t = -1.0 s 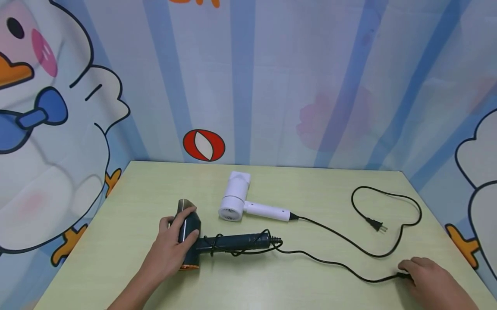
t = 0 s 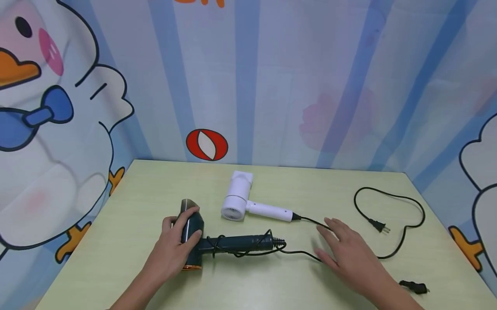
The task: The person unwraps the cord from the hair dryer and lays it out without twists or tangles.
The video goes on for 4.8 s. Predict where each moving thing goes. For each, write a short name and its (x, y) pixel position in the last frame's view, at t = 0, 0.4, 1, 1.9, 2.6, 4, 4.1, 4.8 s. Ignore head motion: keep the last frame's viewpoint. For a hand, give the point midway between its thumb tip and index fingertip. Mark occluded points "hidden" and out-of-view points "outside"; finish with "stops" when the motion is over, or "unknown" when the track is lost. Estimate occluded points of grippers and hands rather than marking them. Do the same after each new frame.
black power cord of the green hair dryer: (304, 252) (287, 252) (287, 249) (293, 233) (296, 219) (295, 254) (296, 252) (301, 230)
right hand: (311, 232) (284, 239) (290, 242) (292, 233) (297, 220) (298, 251) (298, 249) (302, 229)

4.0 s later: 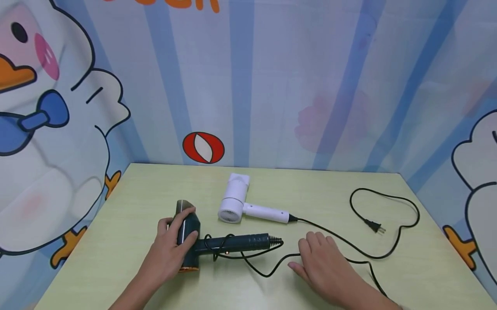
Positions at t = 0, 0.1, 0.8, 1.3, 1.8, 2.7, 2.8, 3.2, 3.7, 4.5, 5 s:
black power cord of the green hair dryer: (292, 255) (293, 253) (297, 231) (291, 221) (298, 211) (299, 233) (297, 240) (291, 259) (295, 257) (301, 261) (305, 274)
right hand: (294, 252) (294, 250) (299, 230) (299, 219) (302, 212) (304, 232) (301, 238) (293, 251) (297, 252) (305, 248) (310, 261)

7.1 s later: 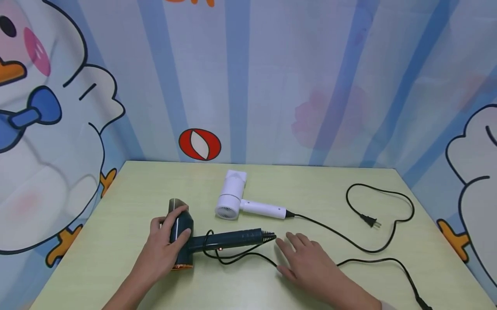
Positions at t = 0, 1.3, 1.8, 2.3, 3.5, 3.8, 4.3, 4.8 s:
dark green hair dryer: (205, 243) (206, 244) (207, 248) (208, 249) (205, 241) (202, 240) (196, 237) (192, 239)
black power cord of the green hair dryer: (343, 262) (320, 235) (325, 223) (331, 214) (290, 241) (290, 252) (304, 279) (327, 274)
left hand: (194, 212) (194, 212) (196, 214) (198, 216) (193, 210) (190, 209) (185, 208) (181, 210)
right hand: (276, 245) (277, 236) (280, 221) (285, 208) (288, 241) (290, 248) (308, 268) (334, 259)

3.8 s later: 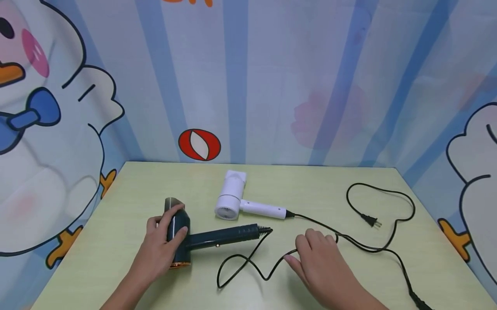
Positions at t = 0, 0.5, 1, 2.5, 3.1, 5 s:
dark green hair dryer: (202, 240) (196, 238) (191, 240) (158, 249) (143, 252) (148, 246)
black power cord of the green hair dryer: (290, 252) (304, 279) (328, 274) (331, 256) (325, 256) hidden
left hand: (190, 210) (185, 208) (181, 211) (157, 216) (144, 219) (147, 215)
right hand: (290, 249) (308, 268) (334, 259) (399, 255) (403, 254) unknown

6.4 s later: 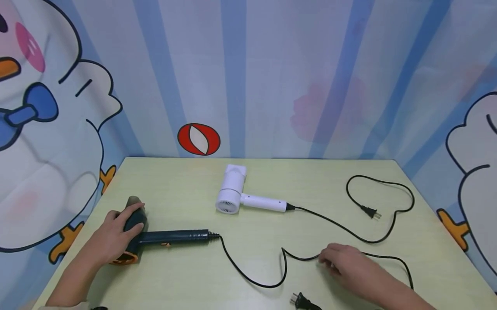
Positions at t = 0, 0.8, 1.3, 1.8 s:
black power cord of the green hair dryer: (311, 258) (329, 259) hidden hidden
right hand: (316, 260) (389, 266) unknown

